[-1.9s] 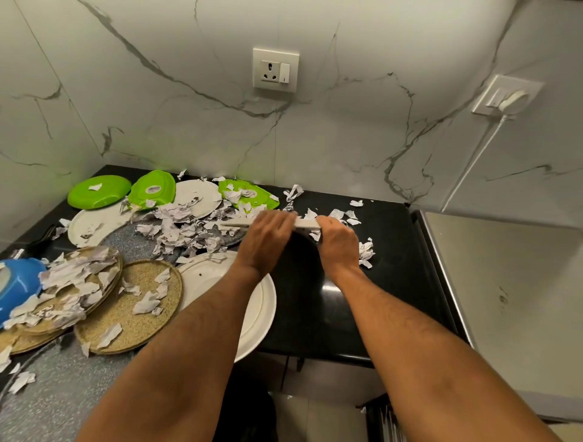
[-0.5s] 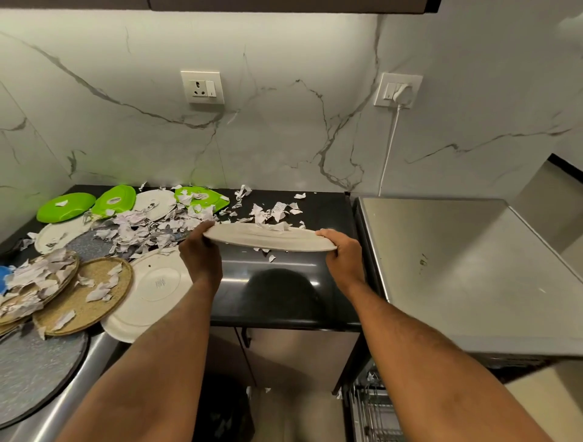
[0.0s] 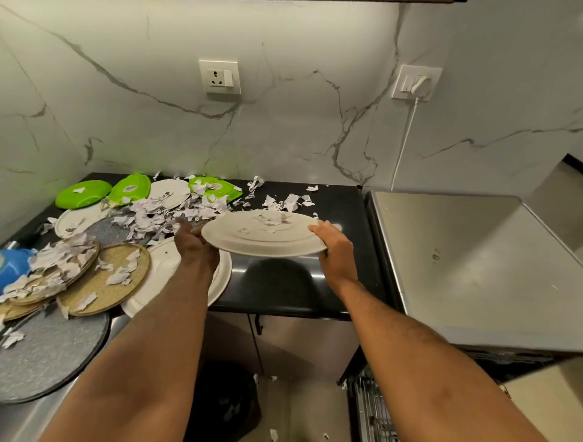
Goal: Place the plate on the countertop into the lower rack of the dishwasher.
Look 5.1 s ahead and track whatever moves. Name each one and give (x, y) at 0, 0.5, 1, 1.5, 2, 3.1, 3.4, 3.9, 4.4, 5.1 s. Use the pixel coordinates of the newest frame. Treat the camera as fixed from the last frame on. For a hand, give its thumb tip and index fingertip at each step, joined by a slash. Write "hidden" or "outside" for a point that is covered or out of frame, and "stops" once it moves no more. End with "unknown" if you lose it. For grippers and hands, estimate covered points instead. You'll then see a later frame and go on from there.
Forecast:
white plate with ringed base: (266, 233) (253, 214) (247, 210) (239, 205) (226, 203) (258, 232) (279, 252) (328, 308) (436, 416) (471, 440)
left hand: (195, 220)/(200, 225) (223, 198)/(220, 189) (225, 193)/(223, 179) (210, 190)/(206, 176) (200, 186)/(193, 174) (209, 241)/(212, 231) (221, 270)/(222, 256) (268, 320)/(268, 307) (362, 421)/(361, 403) (405, 439)/(406, 435)
right hand: (318, 244)/(312, 226) (284, 224)/(282, 196) (245, 200)/(259, 193) (287, 212)/(281, 213) (265, 239)/(272, 226) (309, 238)/(319, 231) (331, 271)/(343, 259) (385, 338)/(397, 323) outside outside

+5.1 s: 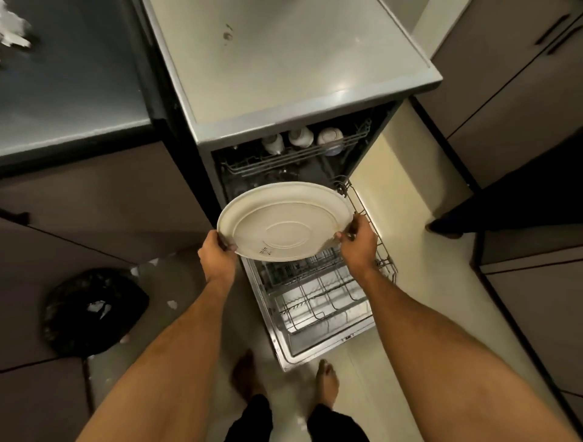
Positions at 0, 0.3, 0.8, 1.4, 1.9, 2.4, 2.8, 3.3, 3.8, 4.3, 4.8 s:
white plate with ringed base: (286, 221) (295, 245) (280, 220) (268, 208) (266, 203) (262, 203) (263, 201) (267, 200) (269, 206) (278, 232) (283, 242)
left hand: (230, 249)/(228, 245) (253, 260)/(250, 252) (257, 229)/(252, 222) (246, 217)/(240, 212) (241, 210)/(236, 208) (239, 213)/(235, 212) (238, 209)/(236, 210) (244, 203)/(239, 207) (244, 207)/(240, 209) (252, 226)/(249, 230) (262, 234)/(255, 235)
right hand: (337, 235)/(346, 220) (347, 245)/(348, 230) (332, 203)/(331, 192) (311, 190)/(312, 180) (307, 191)/(308, 184) (298, 188)/(302, 178) (301, 190)/(304, 181) (307, 191)/(310, 183) (311, 195)/(313, 185) (313, 212)/(315, 203) (316, 226)/(319, 217)

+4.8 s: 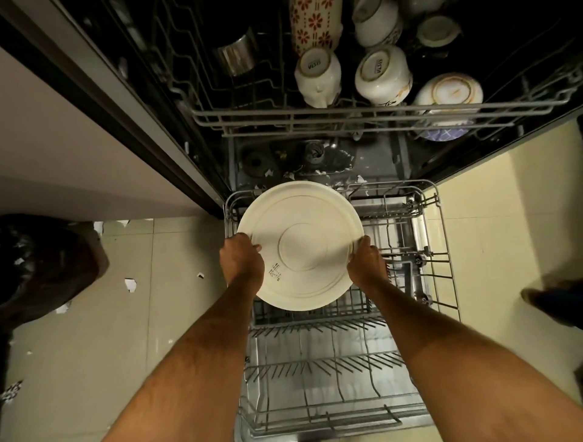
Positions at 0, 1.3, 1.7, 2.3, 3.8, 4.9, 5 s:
white plate with ringed base: (301, 245) (299, 251) (289, 252) stops
left hand: (256, 247)/(246, 245) (259, 268)/(247, 252) (182, 276)/(149, 228) unknown
right hand: (353, 256)/(363, 242) (333, 272)/(356, 240) (265, 266)/(297, 208) unknown

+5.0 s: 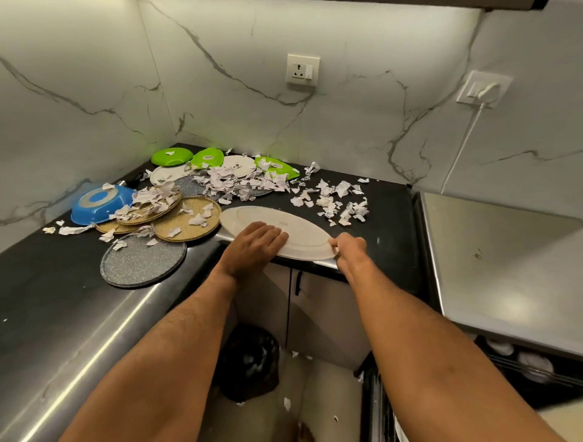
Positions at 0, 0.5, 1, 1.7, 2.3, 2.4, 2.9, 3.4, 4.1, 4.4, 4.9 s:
white plate with center logo: (281, 232) (323, 253) (394, 347) (469, 438) outside outside (445, 430) (442, 427) (447, 430) stops
left hand: (273, 240)/(282, 236) (264, 265)/(264, 252) (344, 330)/(335, 330) (426, 426)/(408, 422) (423, 436)/(412, 432) (421, 434)/(409, 430) (415, 424)/(405, 415) (413, 425)/(408, 417) (418, 436)/(407, 418) (414, 432)/(402, 411) (366, 373)/(353, 342)
right hand: (332, 246)/(336, 241) (368, 280)/(379, 266) (444, 373)/(452, 348) outside outside outside outside outside/(478, 433) outside outside/(470, 426) (401, 375)/(410, 345)

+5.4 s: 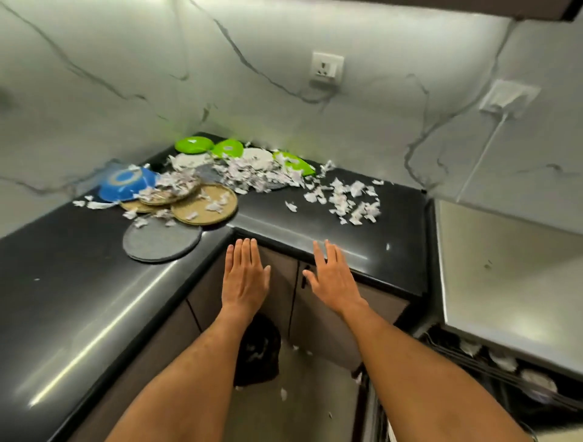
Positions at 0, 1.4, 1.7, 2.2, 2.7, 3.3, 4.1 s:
tan speckled plate: (205, 204) (205, 197) (214, 179) (229, 179) (237, 186) (290, 238) (451, 423)
left hand: (267, 273)/(249, 245) (206, 214)/(207, 211) (204, 182)/(204, 177) (202, 171)/(202, 167) (204, 190)/(204, 179) (259, 225)/(261, 219) (423, 390)/(436, 379)
right hand: (305, 273)/(319, 245) (227, 205)/(223, 203) (233, 173)/(223, 168) (244, 154)/(244, 151) (265, 187)/(255, 180) (318, 246)/(315, 240) outside

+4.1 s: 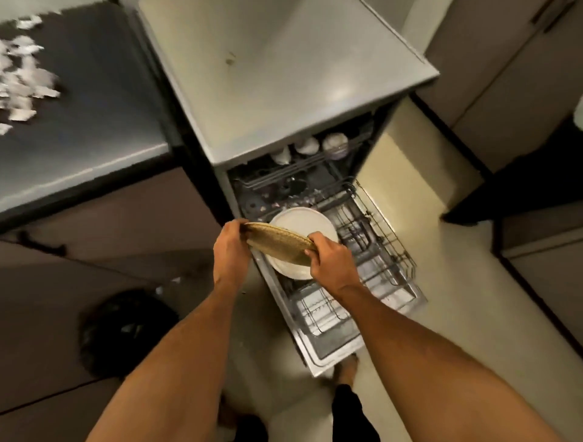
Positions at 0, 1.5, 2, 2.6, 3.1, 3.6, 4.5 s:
tan speckled plate: (279, 243) (409, 242) (407, 244) (401, 243) (401, 243) (401, 243) hidden
left hand: (241, 242)/(245, 222) (395, 224)/(398, 217) (395, 233)/(397, 221) (363, 234)/(358, 219) (237, 220)/(223, 197) outside outside
right hand: (308, 254)/(309, 242) (420, 259)/(423, 254) (419, 258)/(422, 251) (399, 251)/(410, 234) (274, 228)/(283, 200) outside outside

